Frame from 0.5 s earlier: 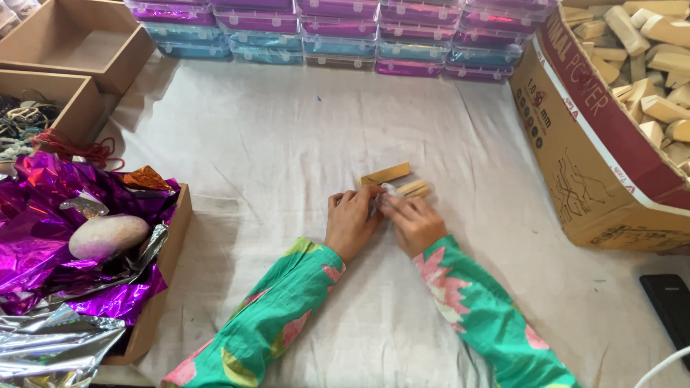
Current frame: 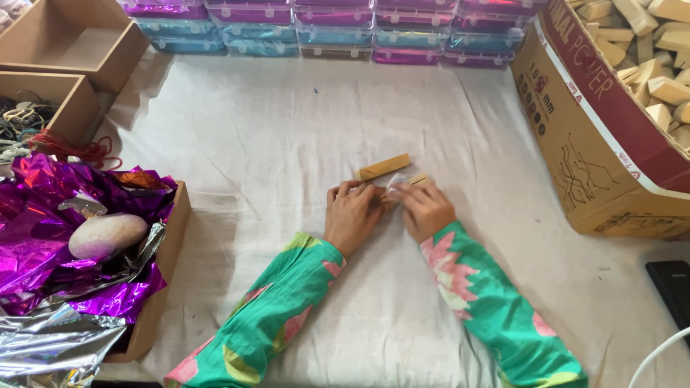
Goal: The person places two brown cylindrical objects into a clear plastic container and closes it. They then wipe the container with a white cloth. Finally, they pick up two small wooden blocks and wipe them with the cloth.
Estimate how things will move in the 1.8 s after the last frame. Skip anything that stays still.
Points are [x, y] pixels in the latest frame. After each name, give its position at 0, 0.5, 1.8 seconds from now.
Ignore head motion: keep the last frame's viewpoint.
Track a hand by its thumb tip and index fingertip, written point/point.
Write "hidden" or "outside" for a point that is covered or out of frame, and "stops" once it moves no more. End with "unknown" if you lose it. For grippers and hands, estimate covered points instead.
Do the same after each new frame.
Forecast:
small clear plastic bag: [392, 192] [389, 197] [376, 197]
right hand: [409, 207]/[393, 192] [405, 210]/[388, 197] [396, 218]/[380, 207]

